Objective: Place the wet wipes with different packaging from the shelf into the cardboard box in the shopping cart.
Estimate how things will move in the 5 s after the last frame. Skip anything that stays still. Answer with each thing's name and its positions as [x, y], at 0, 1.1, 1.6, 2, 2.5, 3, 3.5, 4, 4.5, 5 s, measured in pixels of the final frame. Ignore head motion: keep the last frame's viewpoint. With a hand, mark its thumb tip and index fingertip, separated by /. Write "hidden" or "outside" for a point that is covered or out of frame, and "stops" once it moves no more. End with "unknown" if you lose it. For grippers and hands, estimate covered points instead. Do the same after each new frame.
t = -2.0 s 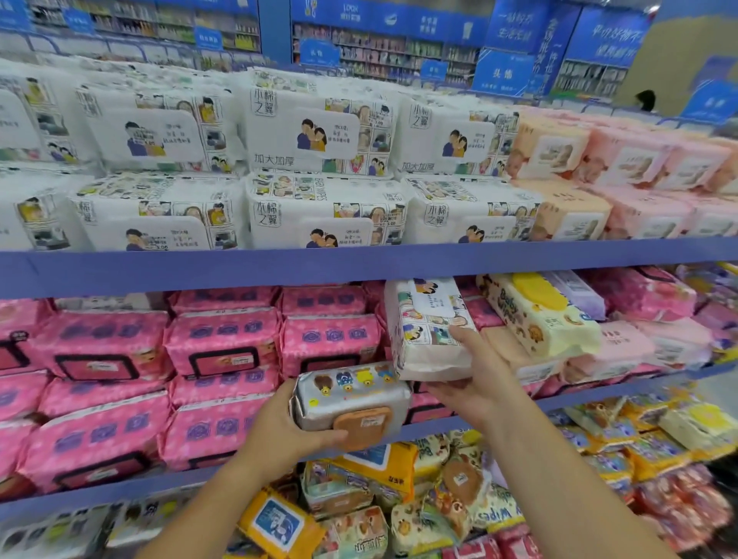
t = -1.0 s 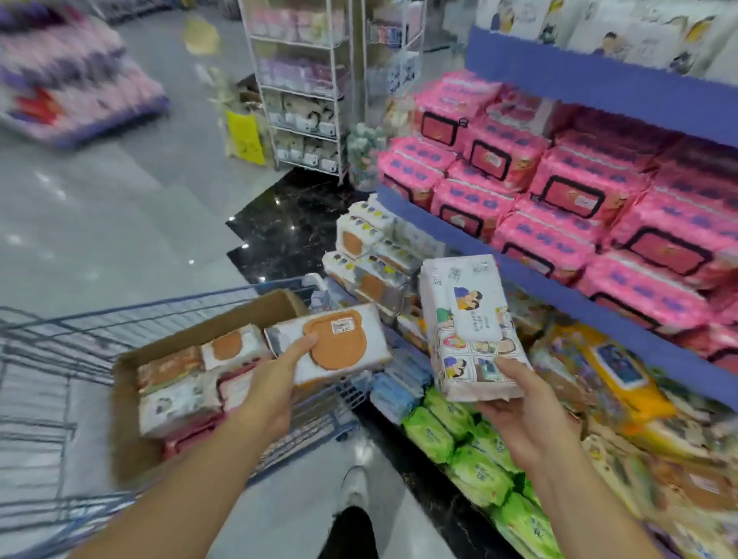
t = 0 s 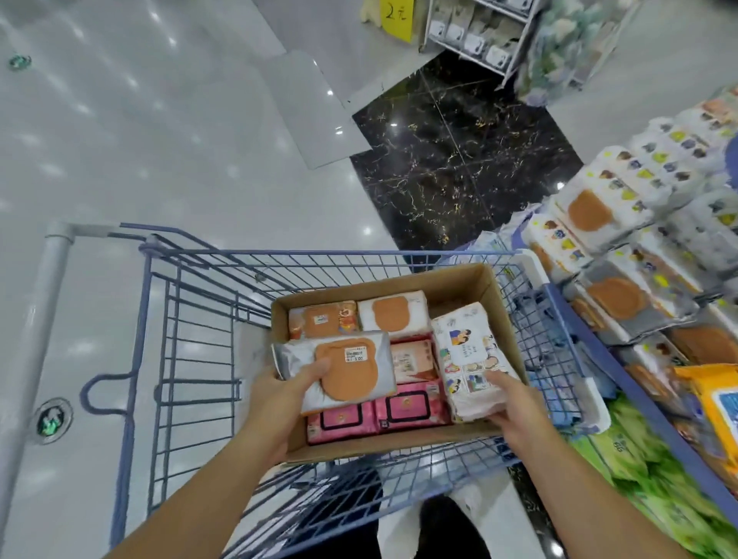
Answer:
silver-white wipes pack with brown bear lid: [338, 370] [393, 367] [400, 357] stops
left hand: [328, 364]/[318, 353] [382, 354]/[379, 353] [376, 362]/[381, 364] [373, 366]/[379, 367] [397, 357]/[393, 350] outside unknown
right hand: [479, 377]/[487, 380] [412, 354]/[419, 345] [408, 364]/[429, 343] [417, 354]/[429, 345] [483, 372]/[482, 369] outside unknown

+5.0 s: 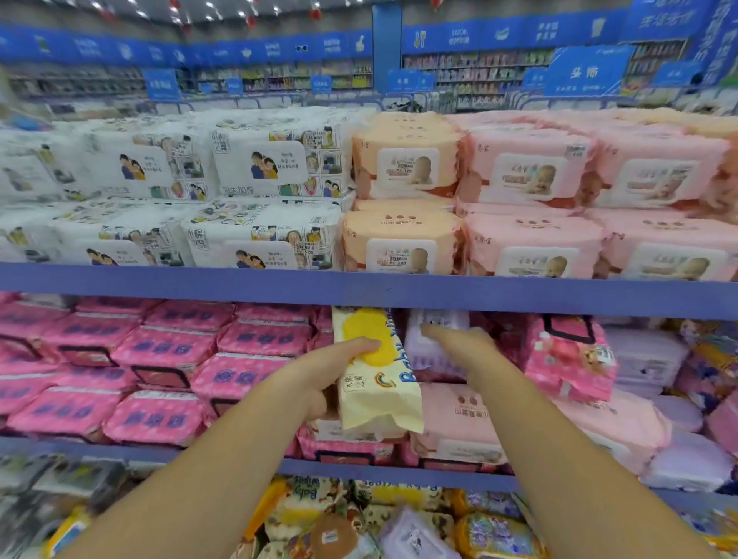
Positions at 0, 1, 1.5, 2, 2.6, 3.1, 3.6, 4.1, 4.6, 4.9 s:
cream Baby Wipes pack with yellow lid: [376, 369] outside outside outside outside stops
lavender wipes pack: [436, 341] outside outside outside outside outside outside outside hidden hidden
left hand: [385, 350]/[385, 368] outside outside outside outside outside outside outside outside outside
right hand: [422, 323]/[446, 338] outside outside outside outside outside outside outside outside outside

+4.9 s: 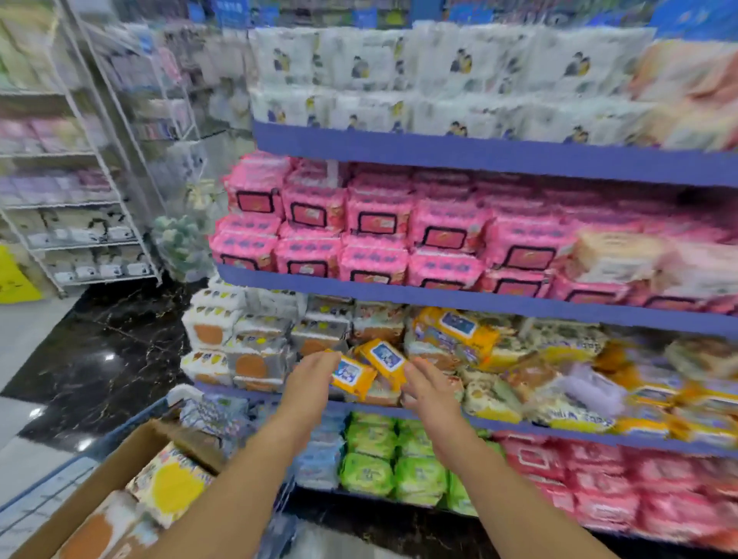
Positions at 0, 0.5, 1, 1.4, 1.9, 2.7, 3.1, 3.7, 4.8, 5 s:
peach wipes pack with white lid: [615, 258] [615, 258] [615, 258] [628, 258] [672, 249] [427, 440] outside outside outside outside
light pink wipes pack with white lid: [698, 271] [698, 271] [698, 271] [689, 269] [689, 271] [504, 350] [290, 474] outside outside outside
left hand: [345, 347]/[346, 350] [595, 230]/[572, 226] [656, 236]/[621, 218] [631, 272]/[610, 232] [681, 267]/[646, 241] [433, 433]/[415, 436] outside outside outside outside
right hand: [415, 356]/[417, 351] [662, 248]/[653, 244] outside [720, 281]/[723, 239] [718, 278]/[710, 244] [518, 361]/[517, 342] [293, 499]/[298, 463] outside/[72, 554] outside outside

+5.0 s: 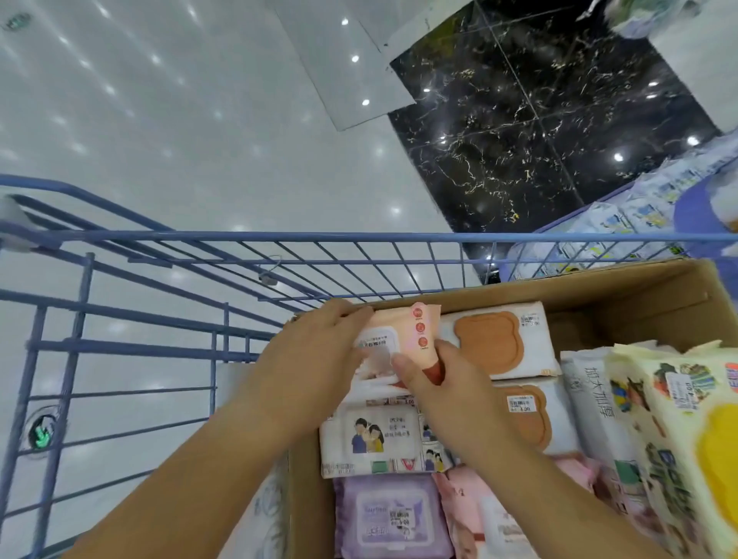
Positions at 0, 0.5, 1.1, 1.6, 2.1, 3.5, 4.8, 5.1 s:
peach wipes pack with white lid: [386, 346] [379, 342] [362, 346] stops
left hand: [363, 340]/[366, 305] [339, 336]/[337, 312] outside unknown
right hand: [397, 354]/[403, 353] [450, 343]/[451, 348] unknown

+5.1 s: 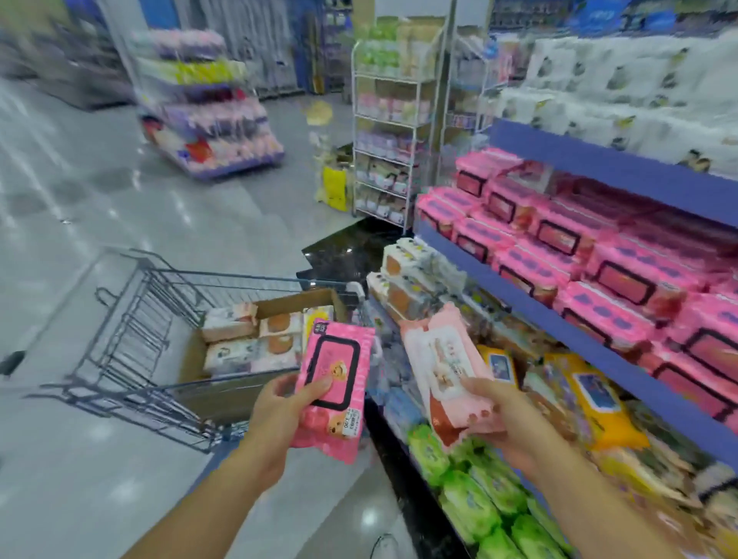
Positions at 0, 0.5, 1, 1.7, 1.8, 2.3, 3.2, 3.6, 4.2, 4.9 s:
hot pink wipes pack with black-rimmed lid: [333, 386] [206, 357] [197, 344] [220, 339] [221, 333] [223, 340] [212, 343] [212, 343] hidden hidden
light pink wipes pack with white lid: [449, 371] [293, 306] [255, 300] [271, 316] [269, 314] [266, 312] [266, 312] [266, 312] hidden hidden
left hand: [339, 388]/[315, 373] [202, 344]/[184, 349] [195, 330]/[186, 341] [216, 338]/[215, 328] [218, 335]/[218, 320] [216, 333]/[221, 328] [247, 295]/[248, 303] [329, 289]/[330, 296] [722, 424]/[707, 440] unknown
right hand: [458, 386]/[458, 389] [291, 305]/[300, 309] [250, 296]/[270, 294] [273, 304]/[290, 302] [274, 303]/[290, 299] [225, 340]/[231, 338] [278, 308]/[275, 321] [371, 313]/[384, 321] outside unknown

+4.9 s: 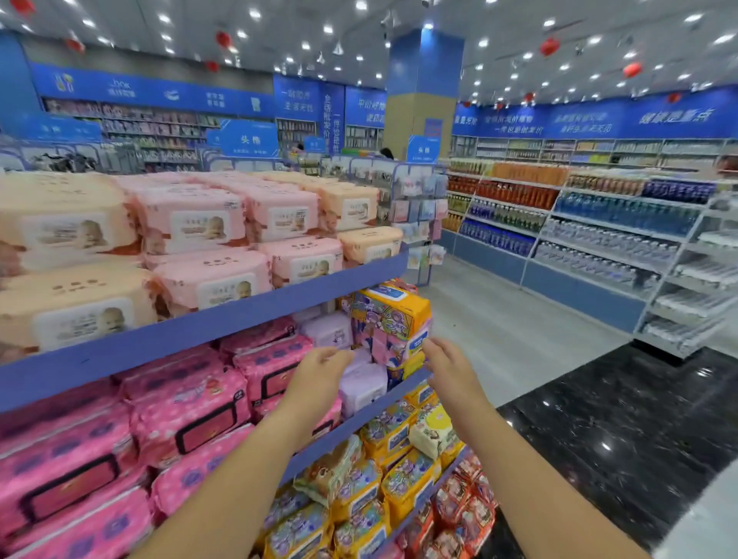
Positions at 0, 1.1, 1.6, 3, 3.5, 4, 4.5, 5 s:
large orange wipes pack with blue lid: [391, 309] [395, 331] [314, 503] outside hidden hidden hidden hidden
colorful cartoon wipes pack with brown lid: [329, 470] [329, 470] [329, 470] [351, 494] outside hidden hidden hidden
left hand: [351, 350]/[350, 354] [391, 318]/[395, 324] [308, 485]/[278, 503] outside unknown
right hand: [423, 339]/[423, 336] [418, 353]/[420, 313] [364, 470]/[346, 445] [348, 501]/[353, 497] outside unknown

